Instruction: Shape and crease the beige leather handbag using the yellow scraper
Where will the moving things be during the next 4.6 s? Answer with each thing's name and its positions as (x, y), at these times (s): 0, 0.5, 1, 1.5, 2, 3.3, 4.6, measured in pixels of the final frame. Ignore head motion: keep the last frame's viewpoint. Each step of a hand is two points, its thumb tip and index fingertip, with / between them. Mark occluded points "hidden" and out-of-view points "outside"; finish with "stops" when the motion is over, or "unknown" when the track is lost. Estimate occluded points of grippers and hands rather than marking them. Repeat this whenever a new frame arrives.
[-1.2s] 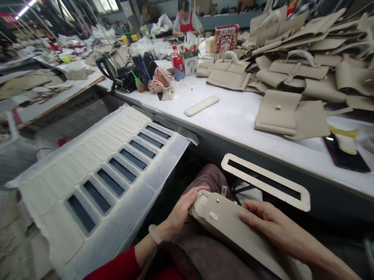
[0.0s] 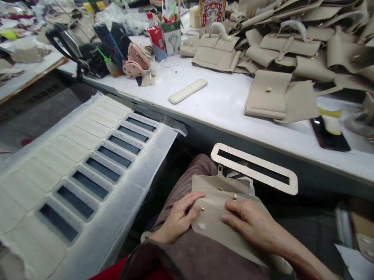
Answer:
beige leather handbag: (227, 202) (226, 201) (234, 207) (238, 208) (240, 208) (233, 205) (237, 200)
beige studded base panel: (231, 231) (230, 230) (234, 226) (239, 228) (238, 226) (235, 223) (235, 215)
left hand: (199, 207)/(205, 196) (202, 205)/(206, 195) (202, 202)/(202, 196) (206, 201)/(202, 196) (207, 201)/(202, 195) (194, 199)/(188, 203) (200, 194)/(199, 186)
right hand: (222, 215)/(236, 224) (222, 215)/(233, 226) (270, 229)/(274, 241) (285, 236)/(282, 242) (295, 242)/(288, 253) (283, 235)/(282, 233) (291, 226)/(285, 229)

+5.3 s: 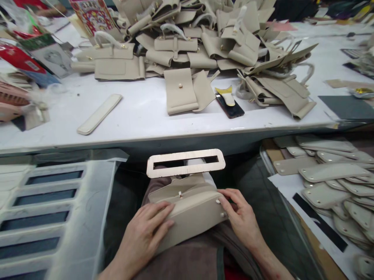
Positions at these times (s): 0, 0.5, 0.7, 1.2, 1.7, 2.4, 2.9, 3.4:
beige leather handbag: (184, 206) (181, 205) (180, 205) (179, 210) (171, 246) hidden hidden outside
beige studded base panel: (187, 220) (186, 219) (186, 219) (185, 222) (171, 257) hidden hidden outside
left hand: (169, 223)/(175, 207) (200, 204)/(198, 206) (201, 201)/(196, 209) (206, 197)/(200, 206) (190, 214)/(193, 199) unknown
right hand: (223, 197)/(217, 193) (219, 194)/(215, 191) (218, 194)/(214, 191) (218, 196)/(216, 192) (213, 226)/(212, 216) unknown

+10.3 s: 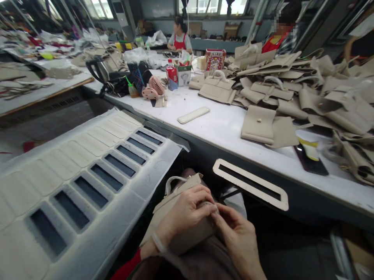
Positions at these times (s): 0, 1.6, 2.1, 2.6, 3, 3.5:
beige leather handbag: (178, 218) (164, 232) (159, 215) (164, 226) (160, 218) (150, 223)
beige studded base panel: (187, 235) (170, 226) (165, 209) (169, 220) (162, 218) (155, 219)
left hand: (214, 207)/(215, 209) (137, 193)/(145, 183) (144, 195)/(142, 172) (156, 175)/(163, 169) (146, 182)/(147, 172) (134, 185)/(145, 180)

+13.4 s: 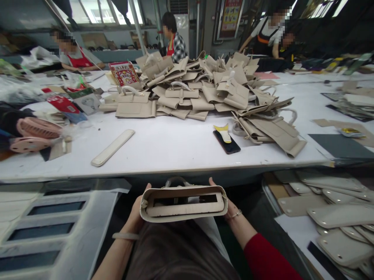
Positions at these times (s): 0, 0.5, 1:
left hand: (154, 186)/(153, 200) (151, 186)/(153, 202) (151, 188)/(161, 195)
right hand: (211, 179)/(204, 193) (216, 190)/(214, 198) (219, 194)/(217, 204)

